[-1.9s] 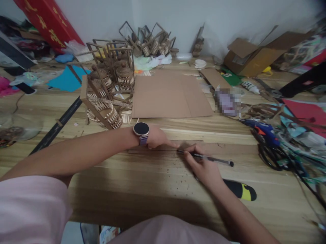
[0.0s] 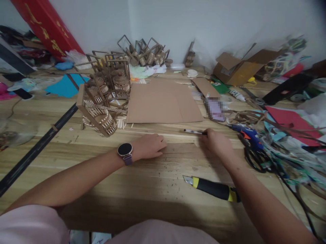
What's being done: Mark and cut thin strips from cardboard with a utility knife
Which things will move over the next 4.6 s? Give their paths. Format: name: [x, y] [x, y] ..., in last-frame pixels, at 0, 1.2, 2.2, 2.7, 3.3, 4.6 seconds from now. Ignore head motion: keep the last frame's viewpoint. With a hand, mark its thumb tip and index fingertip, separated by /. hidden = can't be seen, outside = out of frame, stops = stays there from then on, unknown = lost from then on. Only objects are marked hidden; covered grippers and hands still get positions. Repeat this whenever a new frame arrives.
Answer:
black and yellow utility knife: [213, 188] [212, 184] [179, 167] [175, 166] [174, 165] [171, 165]
short narrow cardboard strip: [168, 129] [154, 132] stops
long cardboard strip: [182, 150] [161, 159] [156, 156] stops
left hand: [160, 152]/[160, 147] [135, 161]/[141, 154] [165, 149]/[167, 136] stops
right hand: [205, 135]/[205, 135] [204, 175]/[201, 182] [177, 167]/[178, 168] [176, 166]/[173, 167] [174, 165]/[170, 164] [183, 162]/[174, 166]

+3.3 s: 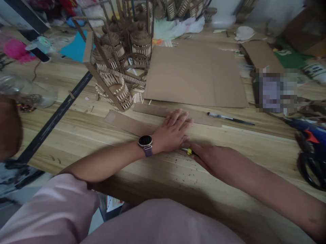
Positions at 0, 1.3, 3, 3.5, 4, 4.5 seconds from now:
black and yellow utility knife: [196, 155] [191, 154] [207, 162] [216, 167] [215, 165] [215, 162]
left hand: [188, 137]/[191, 121] [187, 137]/[191, 122] [185, 136]/[190, 123] [186, 137]/[190, 123] [191, 137]/[195, 124] [199, 142]/[200, 127]
right hand: [195, 155]/[188, 152] [208, 155]/[193, 156] [227, 164]/[205, 159] [233, 168]/[210, 160] unknown

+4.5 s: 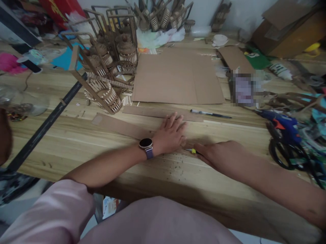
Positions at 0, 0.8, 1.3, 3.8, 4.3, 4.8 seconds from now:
black and yellow utility knife: [200, 155] [199, 156] [202, 157] hidden hidden [233, 165]
right hand: [199, 152]/[199, 153] [208, 153]/[198, 154] [217, 155]/[201, 154] unknown

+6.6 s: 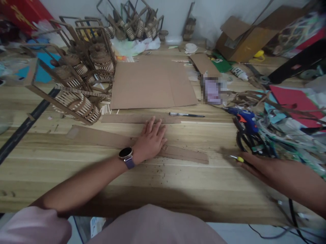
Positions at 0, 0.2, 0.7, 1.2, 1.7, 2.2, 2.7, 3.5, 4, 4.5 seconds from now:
black and yellow utility knife: [247, 163] [216, 159] [208, 153] [164, 153] [160, 151] [164, 152] [194, 157] [204, 158] [215, 159] [221, 155]
long cardboard strip: [139, 144] [143, 145] [151, 147] [154, 147] [154, 146] [154, 147] [154, 149] [155, 149] [155, 149] [160, 148]
left hand: [166, 139]/[165, 127] [167, 135]/[168, 124] [135, 131]/[135, 120] [152, 139]/[150, 126] [152, 139]/[151, 127] [152, 140]/[151, 127] [152, 140]/[151, 127] [152, 140]/[152, 127] [152, 140]/[151, 128] [159, 157]/[158, 145]
right hand: [240, 159]/[239, 162] [206, 160]/[208, 158] [203, 153]/[200, 148] [162, 152]/[160, 150] [167, 148]/[157, 148] [173, 148]/[162, 150] [202, 151]/[184, 149] [202, 155]/[196, 155] [218, 154]/[207, 153] [215, 154]/[209, 150]

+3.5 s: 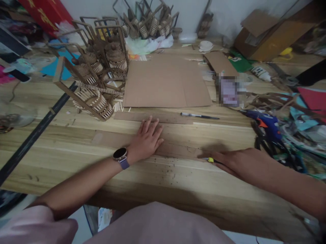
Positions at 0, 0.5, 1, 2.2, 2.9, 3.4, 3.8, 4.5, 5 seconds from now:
black and yellow utility knife: [218, 163] [229, 164] [237, 161] [175, 150] [171, 149] [177, 151] [188, 154] [193, 152] [183, 151]
long cardboard strip: [165, 149] [165, 149] [171, 148] [179, 143] [171, 141] [173, 143] [180, 146] [181, 145] [178, 144]
left hand: [163, 140]/[162, 127] [162, 140]/[162, 128] [169, 157]/[168, 145] [163, 136]/[163, 124] stops
right hand: [216, 160]/[209, 158] [234, 160]/[221, 158] [230, 160]/[222, 154] [172, 150]/[171, 148] [179, 147]/[171, 148] [183, 147]/[176, 149] [192, 149]/[179, 145] [190, 152]/[186, 150] [187, 149]/[179, 147]

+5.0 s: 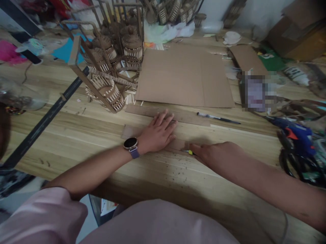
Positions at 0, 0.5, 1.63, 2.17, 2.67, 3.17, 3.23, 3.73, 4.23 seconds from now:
black and yellow utility knife: [195, 155] [221, 161] [176, 152] [173, 152] [185, 155] [216, 158] [221, 158] [166, 150] [160, 151]
long cardboard strip: [191, 146] [196, 149] [217, 156] [219, 155] [194, 148] [206, 153] [206, 152] [217, 158] [215, 156]
left hand: [174, 136]/[176, 123] [174, 136]/[175, 123] [159, 133]/[159, 121] [161, 135]/[159, 122] [160, 136]/[160, 123] [160, 135]/[160, 122] [161, 136]/[160, 122] [151, 130]/[154, 118] [153, 133]/[155, 121]
right hand: [200, 153]/[191, 149] [221, 161]/[215, 157] [178, 151]/[176, 151] [185, 150]/[177, 153] [199, 151]/[186, 154] unknown

